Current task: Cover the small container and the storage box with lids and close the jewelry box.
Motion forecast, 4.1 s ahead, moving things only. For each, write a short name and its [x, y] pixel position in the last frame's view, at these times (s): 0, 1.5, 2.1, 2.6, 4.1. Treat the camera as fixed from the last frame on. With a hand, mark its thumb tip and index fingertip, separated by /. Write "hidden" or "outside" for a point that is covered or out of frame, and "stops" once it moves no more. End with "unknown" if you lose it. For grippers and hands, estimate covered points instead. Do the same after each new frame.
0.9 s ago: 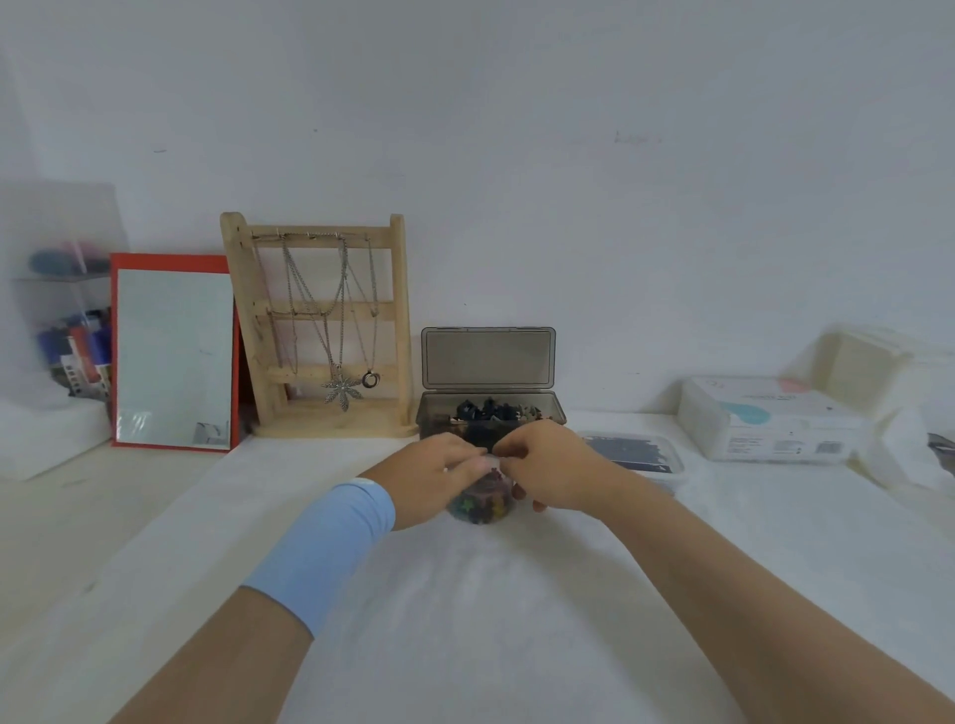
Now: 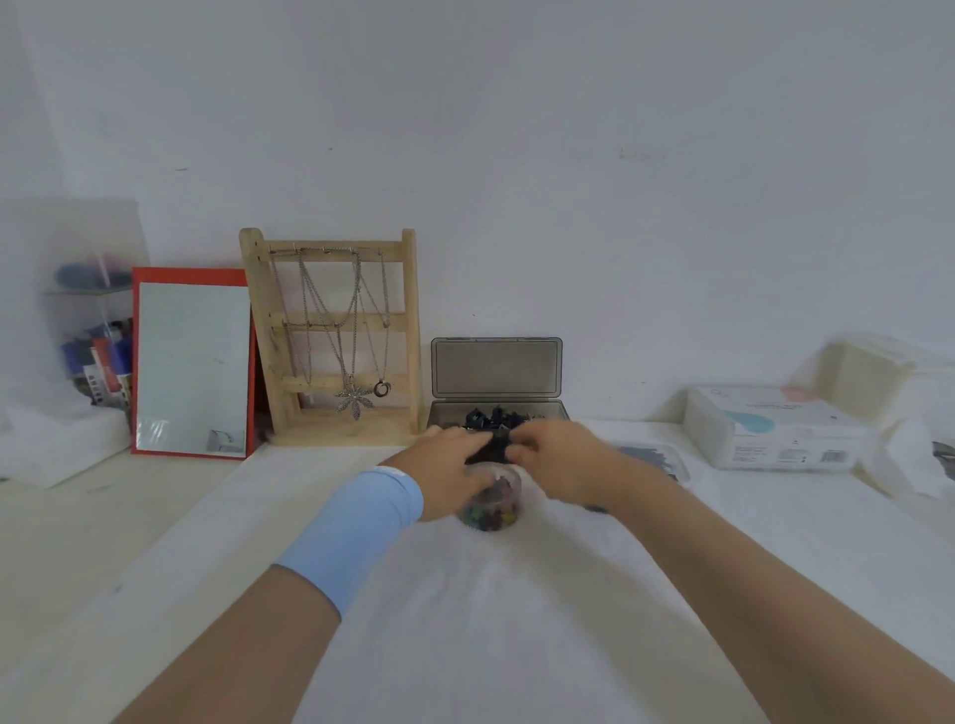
small round clear container of colorful clips: [489, 500] [489, 500] [489, 500] [490, 498] [589, 399]
clear white-rimmed storage box with dark contents: [645, 469] [645, 469] [645, 469] [633, 470] [599, 422]
left hand: [490, 464]/[493, 430] [467, 430]/[482, 399] [463, 417]/[480, 395] [519, 519]/[516, 468] [555, 397]/[555, 380]
right hand: [510, 444]/[509, 451] [524, 433]/[524, 411] [525, 424]/[526, 397] [624, 508]/[599, 441] [591, 398]/[580, 383]

